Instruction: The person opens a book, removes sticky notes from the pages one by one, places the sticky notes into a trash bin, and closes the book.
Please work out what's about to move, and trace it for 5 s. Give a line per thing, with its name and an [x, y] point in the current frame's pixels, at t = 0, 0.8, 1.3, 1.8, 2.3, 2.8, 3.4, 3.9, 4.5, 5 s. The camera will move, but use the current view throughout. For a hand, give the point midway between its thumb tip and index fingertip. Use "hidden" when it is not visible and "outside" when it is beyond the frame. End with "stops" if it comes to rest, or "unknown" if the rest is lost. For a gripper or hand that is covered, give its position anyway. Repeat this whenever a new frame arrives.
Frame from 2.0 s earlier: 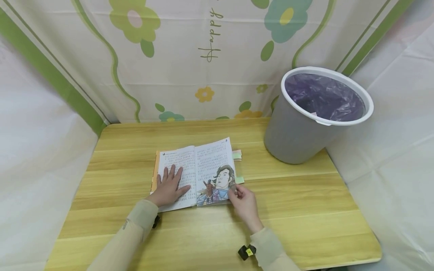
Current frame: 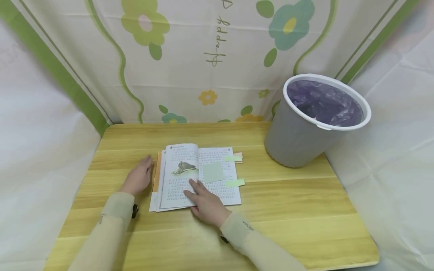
left hand: [150, 163] [189, 162] [189, 163] [192, 164] [204, 172] [203, 173] unknown
right hand: [187, 201] [186, 202] [194, 196] [218, 177] [214, 179] stops

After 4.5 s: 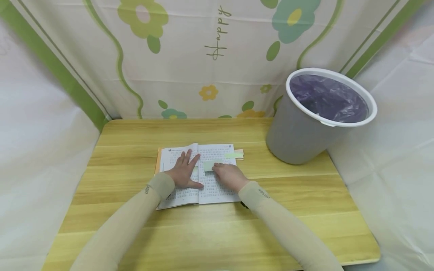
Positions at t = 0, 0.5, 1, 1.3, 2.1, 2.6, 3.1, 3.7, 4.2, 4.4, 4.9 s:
right hand: [213, 173] [214, 173] [212, 174] [213, 174] [213, 171] [213, 170] [214, 168] [214, 167] [215, 166] [216, 165] [218, 161]

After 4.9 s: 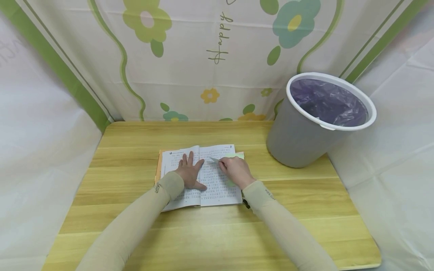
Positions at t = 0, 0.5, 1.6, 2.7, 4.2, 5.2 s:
square pale green sticky note: [216, 160] [218, 158] [258, 124] [330, 92] hidden hidden
right hand: [219, 163] [222, 161] [269, 126] [345, 91] [333, 106] [313, 112]

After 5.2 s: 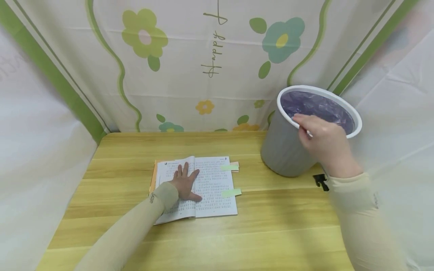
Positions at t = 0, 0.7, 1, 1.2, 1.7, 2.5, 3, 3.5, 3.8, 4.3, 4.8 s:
right hand: [300, 122] [261, 163] [253, 177] [251, 179] [245, 188] [238, 195] [233, 198] [231, 197] [232, 196] stops

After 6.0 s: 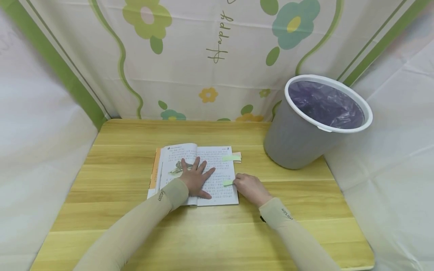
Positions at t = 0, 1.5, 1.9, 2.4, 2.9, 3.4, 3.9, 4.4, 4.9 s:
narrow light green sticky note: [230, 182] [233, 179] [239, 172] [246, 165] [262, 153] [282, 141] [308, 123] [327, 103] [324, 96]
right hand: [236, 186] [239, 182] [246, 176] [253, 170] [271, 158] [292, 146] [320, 128] [340, 107] [337, 100]

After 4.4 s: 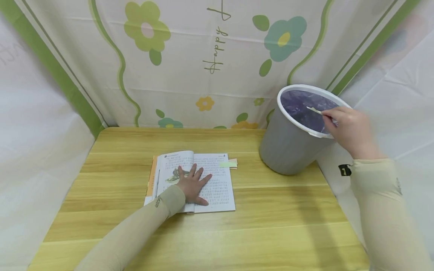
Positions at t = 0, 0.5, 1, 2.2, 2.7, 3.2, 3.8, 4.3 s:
right hand: [327, 114] [325, 108] [321, 112] [314, 97] [289, 115] [271, 148] [260, 165] [250, 175]

